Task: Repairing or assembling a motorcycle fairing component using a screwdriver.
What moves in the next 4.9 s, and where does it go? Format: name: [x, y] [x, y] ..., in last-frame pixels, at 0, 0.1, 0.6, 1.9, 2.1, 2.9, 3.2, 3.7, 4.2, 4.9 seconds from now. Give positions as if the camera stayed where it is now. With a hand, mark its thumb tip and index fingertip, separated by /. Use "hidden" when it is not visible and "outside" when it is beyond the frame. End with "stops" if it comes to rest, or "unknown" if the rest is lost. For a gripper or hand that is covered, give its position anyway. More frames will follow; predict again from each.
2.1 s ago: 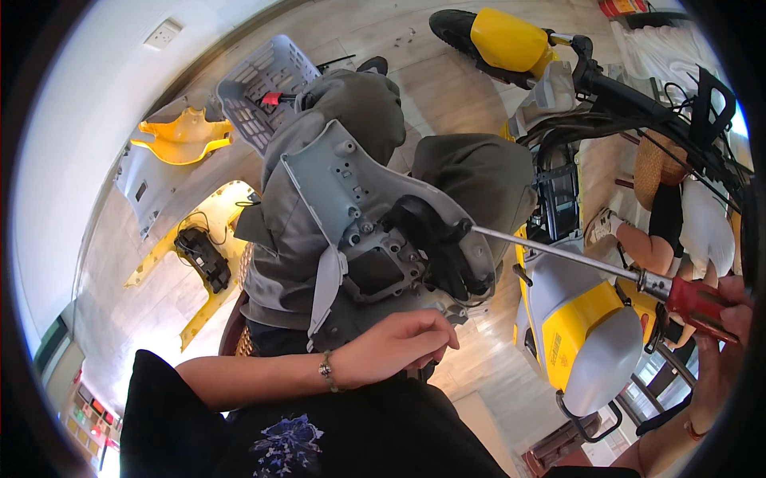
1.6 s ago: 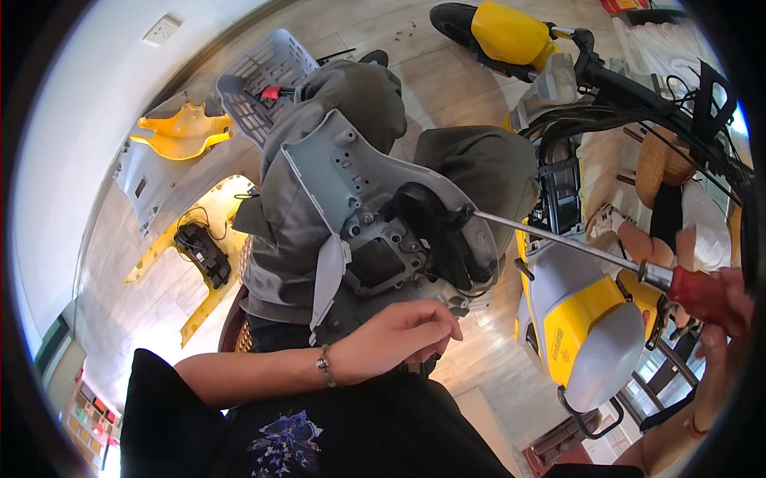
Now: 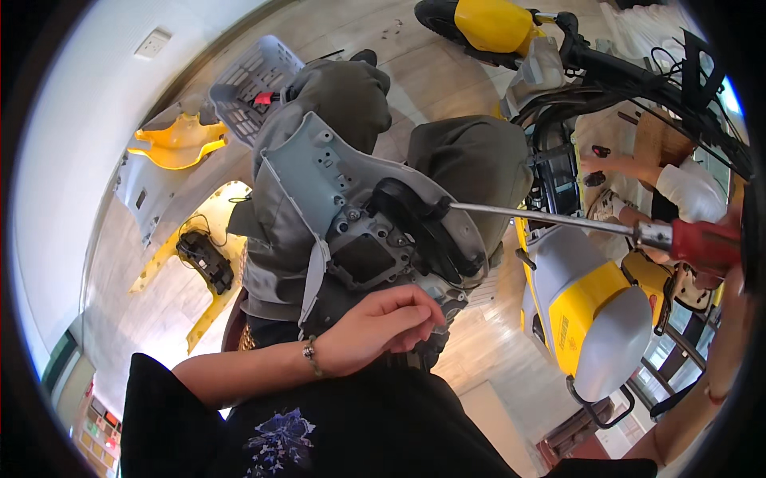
red-handled screwdriver: [640, 233] [640, 257] [647, 251] [636, 224] [632, 233] [618, 211] [632, 228] [634, 220] [578, 305] [528, 358]
left hand: [427, 310]/[438, 321] [427, 311]/[437, 321] [427, 314]/[439, 323] [430, 302]/[439, 313] [415, 292]/[426, 299] unknown

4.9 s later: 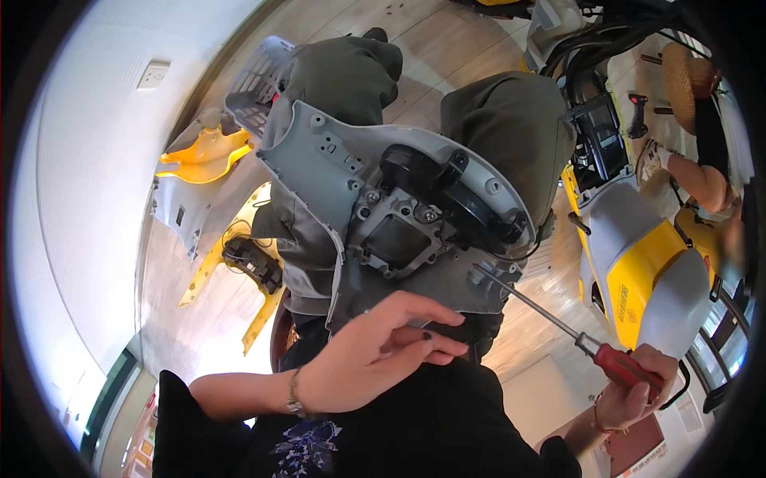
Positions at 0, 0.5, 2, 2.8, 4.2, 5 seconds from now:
red-handled screwdriver: [583, 342] [562, 320] [574, 302] [525, 283] [415, 298] [394, 304]
grey plastic handlebar fairing assembly: [401, 221] [401, 221] [401, 221] [404, 220] [368, 158] [386, 155]
small black screw: hidden [310, 270] [354, 218] hidden hidden hidden
left hand: [425, 346]/[443, 323] [289, 262]/[314, 251] [331, 231]/[337, 207] [339, 273]/[353, 255] [261, 128]/[286, 119] [274, 150]/[290, 146]
right hand: [643, 389]/[644, 365] [596, 373]/[620, 340] [657, 308]/[640, 294] [622, 309]/[601, 272] [360, 262]/[359, 255] [360, 265]/[349, 240]

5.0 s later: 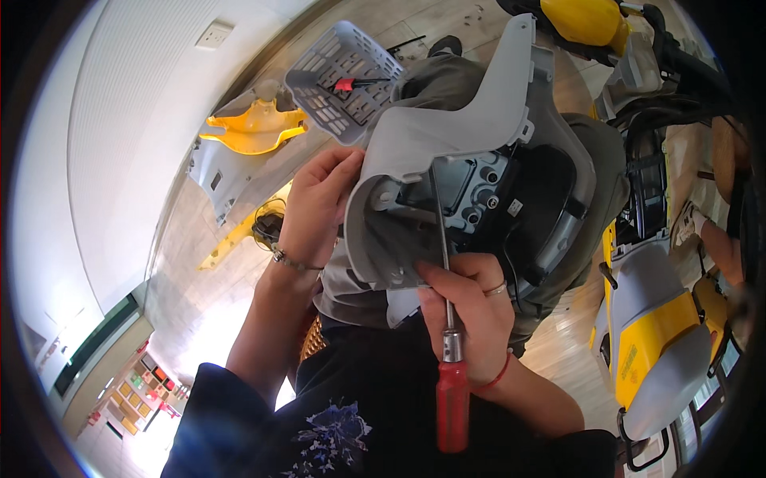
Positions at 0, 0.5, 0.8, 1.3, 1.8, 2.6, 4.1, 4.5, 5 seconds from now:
red-handled screwdriver: [451, 337] [431, 352] [425, 351] [523, 368] [580, 360] [614, 402] [525, 404] [534, 402] [552, 399]
grey plastic handlebar fairing assembly: [467, 185] [492, 230] [496, 237] [482, 238] [482, 238] [484, 235] [471, 230] stops
small black screw: hidden hidden hidden hidden hidden [514, 216] [473, 182] [477, 179] [470, 177]
left hand: [352, 150]/[368, 149] [412, 145]/[418, 151] [409, 148]/[414, 153] [354, 151]/[352, 140] [469, 465]/[498, 443] [494, 217]/[504, 221] [464, 193]/[469, 213] [465, 189]/[476, 210] [459, 188]/[480, 192]
right hand: [424, 292]/[423, 269] [411, 306]/[426, 278] [417, 305]/[431, 273] [478, 349]/[500, 294] [561, 380]/[578, 338] [618, 442]/[624, 389] [502, 420]/[530, 390] [511, 418]/[541, 388] [518, 424]/[557, 373]

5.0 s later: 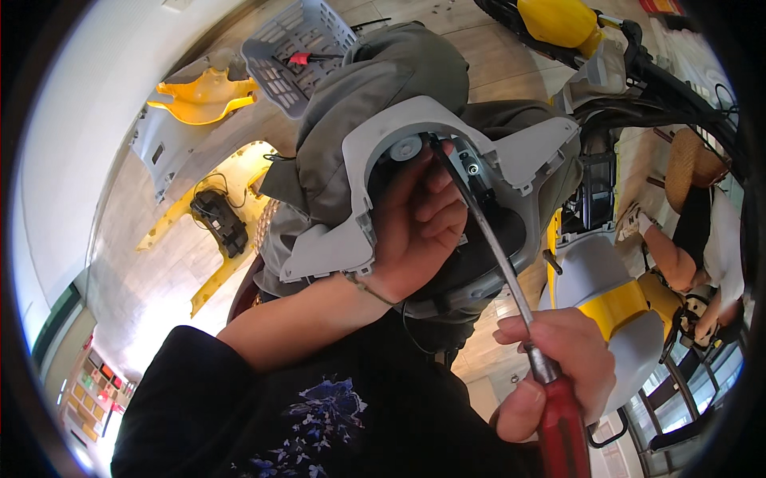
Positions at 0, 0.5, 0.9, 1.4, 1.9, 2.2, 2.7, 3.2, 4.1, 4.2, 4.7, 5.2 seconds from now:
red-handled screwdriver: [539, 357] [575, 315] [589, 296] [586, 289] [526, 304] [527, 300] [534, 309] [551, 295] [488, 373] [512, 392] [530, 363] hidden
grey plastic handlebar fairing assembly: [429, 194] [417, 189] [413, 189] [415, 191] [415, 189] [408, 189] [415, 195] [417, 199] [416, 215] [444, 231] [499, 270] [465, 249]
left hand: [420, 152]/[443, 155] [405, 158]/[418, 165] [406, 159]/[423, 165] [408, 161]/[423, 169] [408, 156]/[442, 179] [416, 168]/[444, 171] [464, 288]/[479, 276] [314, 132]/[328, 132] [373, 147]/[382, 151] [399, 165]/[404, 166] [449, 367]/[459, 278] [458, 350]/[464, 282]
right hand: [505, 388]/[542, 329] [591, 359]/[590, 263] [622, 327]/[598, 240] [609, 316]/[585, 243] [489, 342]/[526, 262] [510, 384]/[571, 281] [558, 419]/[646, 380] [571, 416]/[647, 360] [503, 444]/[535, 444] [506, 448]/[531, 457] [512, 370]/[521, 350] [490, 337]/[494, 322]

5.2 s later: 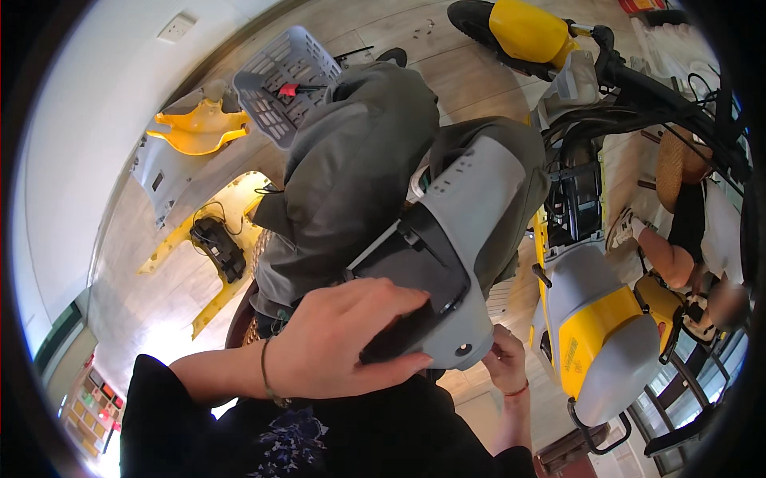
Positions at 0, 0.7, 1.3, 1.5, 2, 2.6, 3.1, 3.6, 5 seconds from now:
grey plastic handlebar fairing assembly: [425, 272] [431, 265] [420, 252] [411, 247] [411, 234] [410, 244] [417, 265] [414, 251] [406, 234]
left hand: [422, 365]/[423, 303] [428, 340]/[411, 315] [421, 338]/[415, 302] [428, 352]/[427, 311] [431, 346]/[417, 313] [433, 345]/[426, 313] [459, 398]/[451, 370] [444, 354]/[444, 319] [322, 225]/[341, 221]
right hand: [476, 353]/[479, 339] [459, 332]/[454, 324] [456, 326]/[457, 321] [451, 332]/[456, 317] [447, 340]/[451, 315] [451, 333]/[454, 316] [462, 338]/[465, 335] [474, 306]/[475, 310] [391, 315]/[383, 270]

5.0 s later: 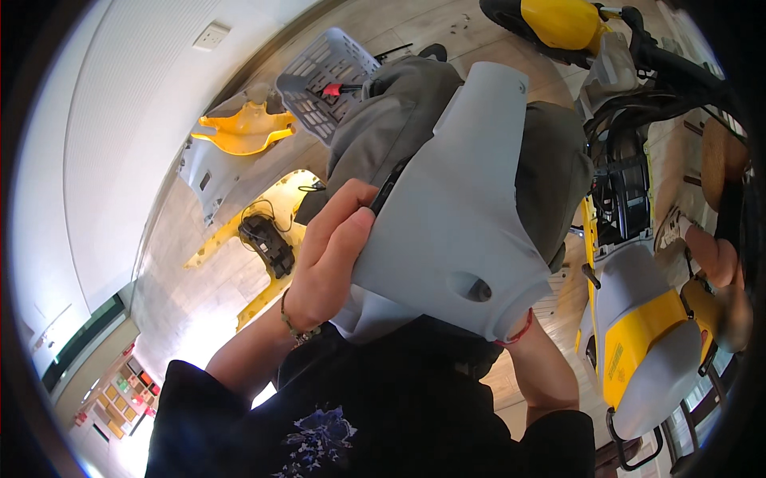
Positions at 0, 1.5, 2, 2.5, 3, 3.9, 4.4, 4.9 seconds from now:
red-handled screwdriver: hidden hidden hidden [454, 324] [441, 335] [475, 373] [442, 333] [432, 322]
grey plastic handlebar fairing assembly: [445, 227] [447, 249] [441, 237] [405, 210] [403, 210] [400, 219] [406, 200] [409, 208]
left hand: [355, 217]/[375, 214] [392, 231]/[404, 230] [386, 206]/[400, 211] [328, 138]/[362, 138] [336, 136]/[380, 154] [330, 143]/[365, 148] [333, 139]/[365, 144] [336, 150]/[373, 149]
right hand: [430, 310]/[423, 264] [431, 307]/[429, 271] [423, 266]/[421, 229] [414, 217]/[396, 203] [393, 188]/[376, 185] [435, 246]/[421, 227] [389, 201]/[395, 197] [400, 195]/[398, 179]

